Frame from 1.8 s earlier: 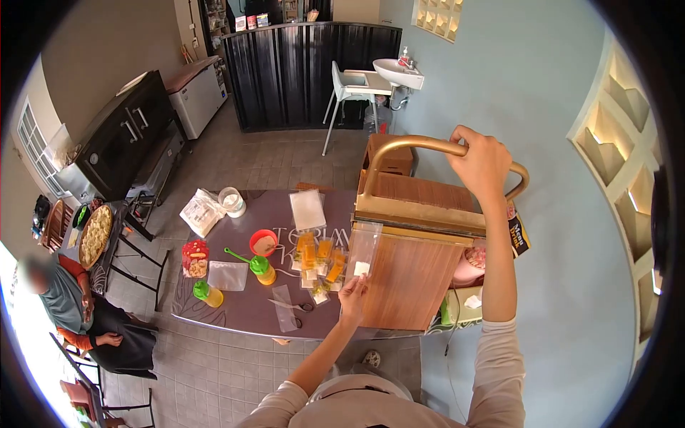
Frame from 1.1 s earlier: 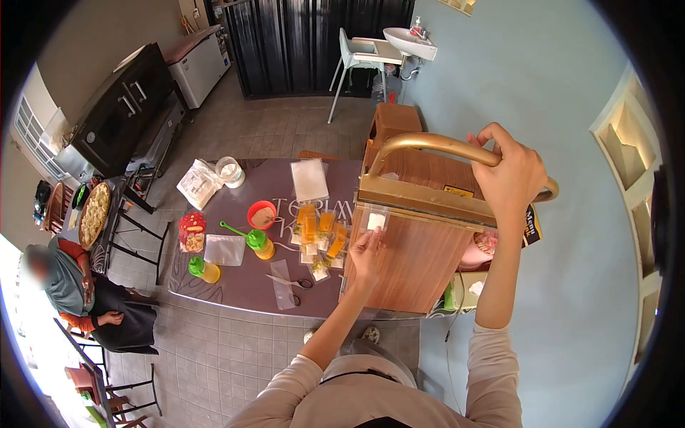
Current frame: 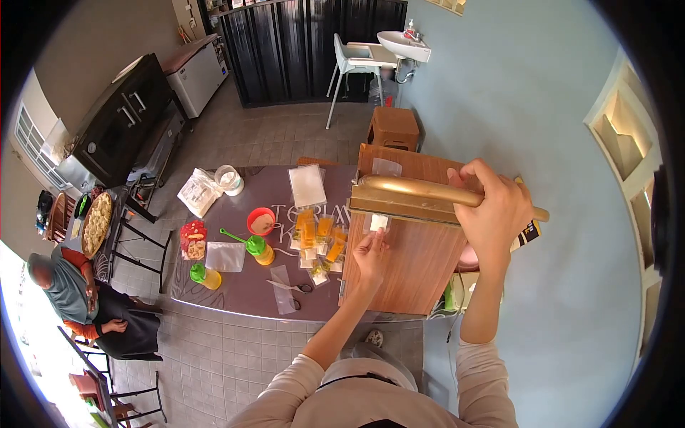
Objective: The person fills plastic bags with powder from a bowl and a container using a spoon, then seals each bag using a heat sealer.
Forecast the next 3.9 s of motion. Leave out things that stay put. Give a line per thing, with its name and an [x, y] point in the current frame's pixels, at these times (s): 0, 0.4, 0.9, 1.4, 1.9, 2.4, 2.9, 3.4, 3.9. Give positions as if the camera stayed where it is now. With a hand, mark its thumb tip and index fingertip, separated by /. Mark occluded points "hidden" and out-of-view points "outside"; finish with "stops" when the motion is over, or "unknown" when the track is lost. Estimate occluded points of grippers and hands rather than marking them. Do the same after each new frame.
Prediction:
gold heat sealer handle: [449, 194] [443, 238] [434, 288] [429, 300] [424, 306] [421, 309] stops
right hand: [456, 167]/[474, 184] [440, 215]/[460, 219] [426, 262]/[440, 265] [421, 276]/[429, 279] [419, 281]/[424, 285] [414, 286]/[418, 288] [411, 289]/[416, 293] [412, 287]/[420, 306] [418, 291]/[419, 307]

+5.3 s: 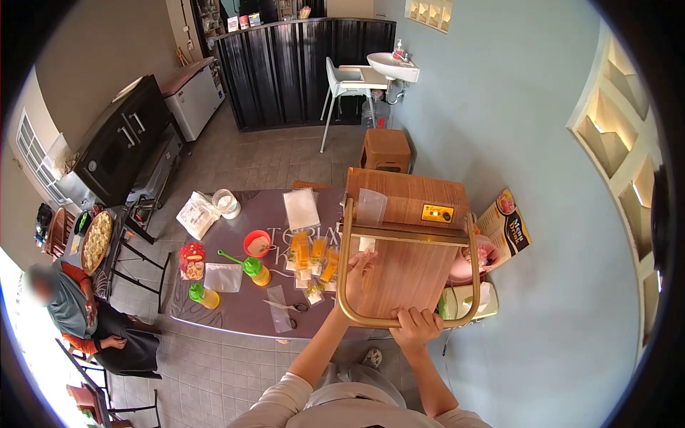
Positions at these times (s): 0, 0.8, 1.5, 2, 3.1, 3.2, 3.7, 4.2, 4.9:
clear plastic bag with white powder: [369, 220] [370, 221] [371, 234] [368, 244] [369, 215] stops
gold heat sealer handle: [407, 323] [405, 323] [429, 205] [425, 217] [421, 278] [420, 289] [413, 311] [410, 320] [406, 321]
right hand: [405, 309]/[406, 323] [405, 307]/[406, 322] [444, 193]/[448, 205] [444, 200]/[450, 219] [416, 263]/[435, 275] [410, 277]/[430, 286] [400, 303]/[416, 308] [396, 314]/[410, 314] [397, 318]/[406, 316]

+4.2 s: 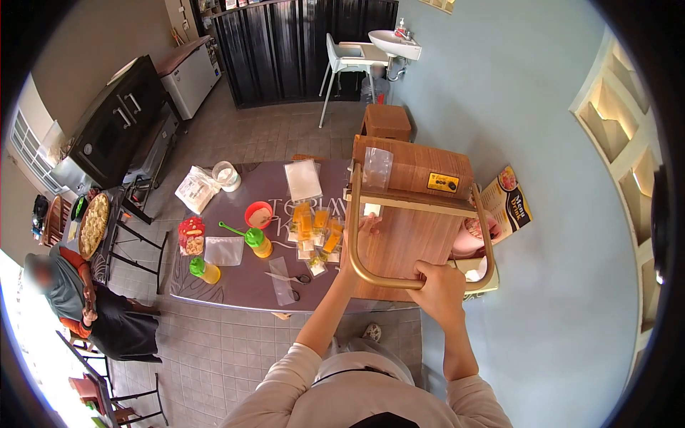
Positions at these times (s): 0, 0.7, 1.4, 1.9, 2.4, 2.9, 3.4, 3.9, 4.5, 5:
clear plastic bag with white powder: [375, 183] [375, 185] [375, 185] [375, 184] [375, 186] [375, 185] [375, 186] [376, 180] [376, 179] [352, 222]
gold heat sealer handle: [421, 285] [417, 287] [415, 287] [416, 289] [417, 289] [416, 288] [416, 288] [443, 223] [446, 209] [438, 239]
left hand: [372, 215]/[376, 218] [372, 214]/[377, 219] [373, 218]/[377, 219] [374, 217]/[378, 220] [372, 216]/[376, 218] [372, 216]/[377, 220] [372, 216]/[378, 221] [374, 214]/[377, 217] [377, 220]/[376, 224] [346, 249]/[351, 253]
right hand: [407, 279]/[421, 279] [407, 283]/[417, 282] [411, 279]/[415, 286] [411, 280]/[415, 286] [410, 279]/[415, 286] [411, 279]/[416, 286] [413, 278]/[416, 284] [450, 210]/[458, 221] [454, 194]/[462, 205] [441, 222]/[454, 233]

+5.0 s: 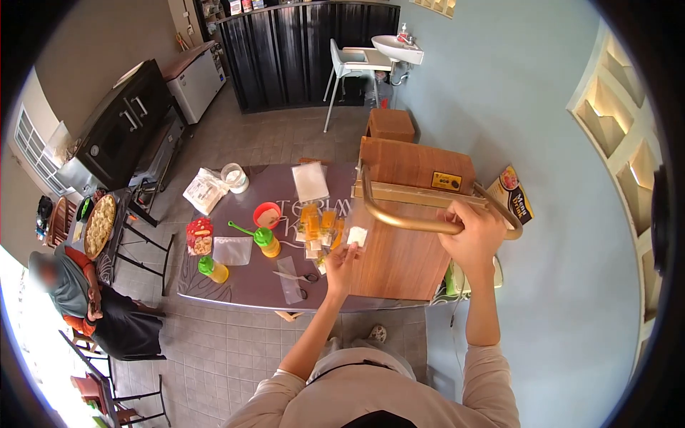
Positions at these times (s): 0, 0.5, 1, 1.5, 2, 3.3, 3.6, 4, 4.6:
clear plastic bag with white powder: [360, 218] [284, 248] [291, 265] [329, 256] [335, 253] [350, 282] [349, 281] [356, 285] [361, 257]
gold heat sealer handle: [442, 227] [420, 274] stops
left hand: [354, 244]/[359, 248] [284, 268]/[291, 266] [283, 298]/[289, 291] [299, 307]/[306, 304] [304, 308]/[306, 302] [294, 293]/[314, 279] [294, 301]/[321, 297] [315, 308]/[331, 297] [320, 298]/[330, 295]
right hand: [444, 214]/[457, 223] [417, 268]/[430, 272] [337, 303]/[340, 296] [315, 287]/[319, 284] [320, 293]/[325, 285] [331, 275]/[349, 279] [341, 275]/[356, 277] [342, 278]/[364, 280] [366, 254]/[357, 242]

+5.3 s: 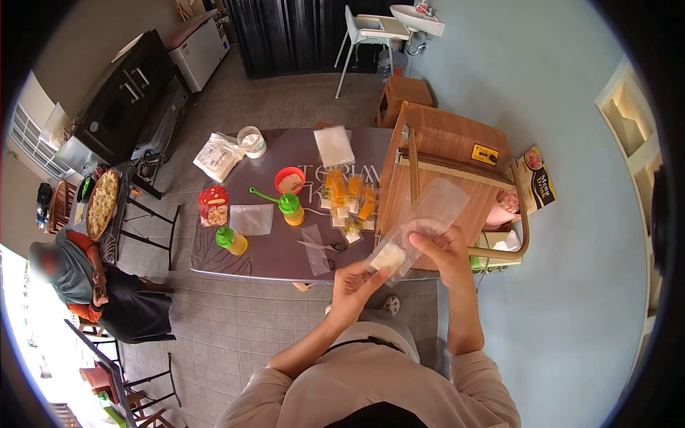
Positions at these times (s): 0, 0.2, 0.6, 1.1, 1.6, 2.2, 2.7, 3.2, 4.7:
clear plastic bag with white powder: [417, 230] [416, 231] [411, 238] [385, 241] [344, 251] [339, 237] [316, 226] [330, 193] [308, 156]
left hand: [384, 272]/[390, 263] [384, 269]/[390, 253] [385, 271]/[391, 255] [355, 266]/[359, 254] [325, 269]/[327, 267] [327, 255]/[326, 254] [303, 240]/[303, 239] [309, 236]/[307, 231] [294, 251]/[290, 240]
right hand: [416, 238]/[407, 222] [408, 240]/[401, 233] [413, 240]/[402, 234] [378, 250]/[372, 244] [342, 254]/[343, 253] [342, 224]/[344, 224] [316, 217]/[319, 217] [328, 192]/[328, 191] [311, 240]/[318, 236]

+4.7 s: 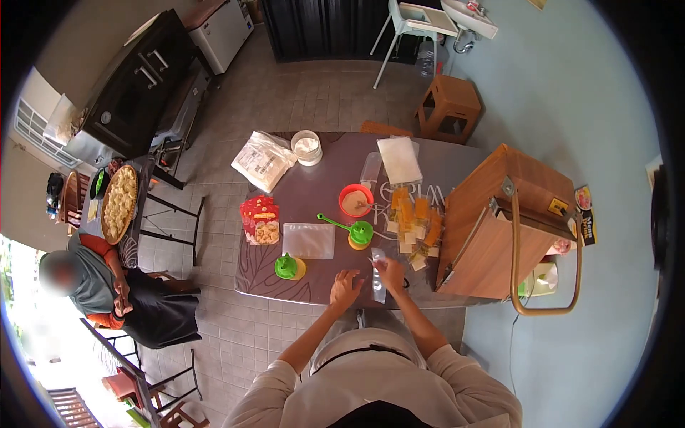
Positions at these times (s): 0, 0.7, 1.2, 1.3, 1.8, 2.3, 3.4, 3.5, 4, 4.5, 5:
empty clear plastic bag: [379, 275] [413, 304] [489, 297] [499, 294] [543, 251] [536, 239] [540, 243] [537, 242] [532, 240] stops
gold heat sealer handle: [545, 311] [545, 311] [603, 234] [607, 222] [611, 216] [608, 214] [579, 279] [576, 282] [589, 264] [591, 257] [581, 277]
left hand: [362, 282]/[358, 269] [404, 293]/[407, 286] [474, 297]/[474, 294] [488, 294]/[487, 290] [526, 247]/[524, 246] [524, 237]/[521, 236] [526, 237]/[524, 237] [525, 237]/[523, 236] [521, 236]/[519, 235] stops
right hand: [374, 265]/[381, 260] [523, 317]/[542, 328] [616, 235]/[619, 248] [620, 221]/[622, 233] [622, 213]/[623, 225] [620, 213]/[620, 225] [588, 282]/[592, 279] [585, 285]/[589, 282] [597, 269]/[607, 268] [599, 263]/[610, 263] [589, 281]/[596, 278]

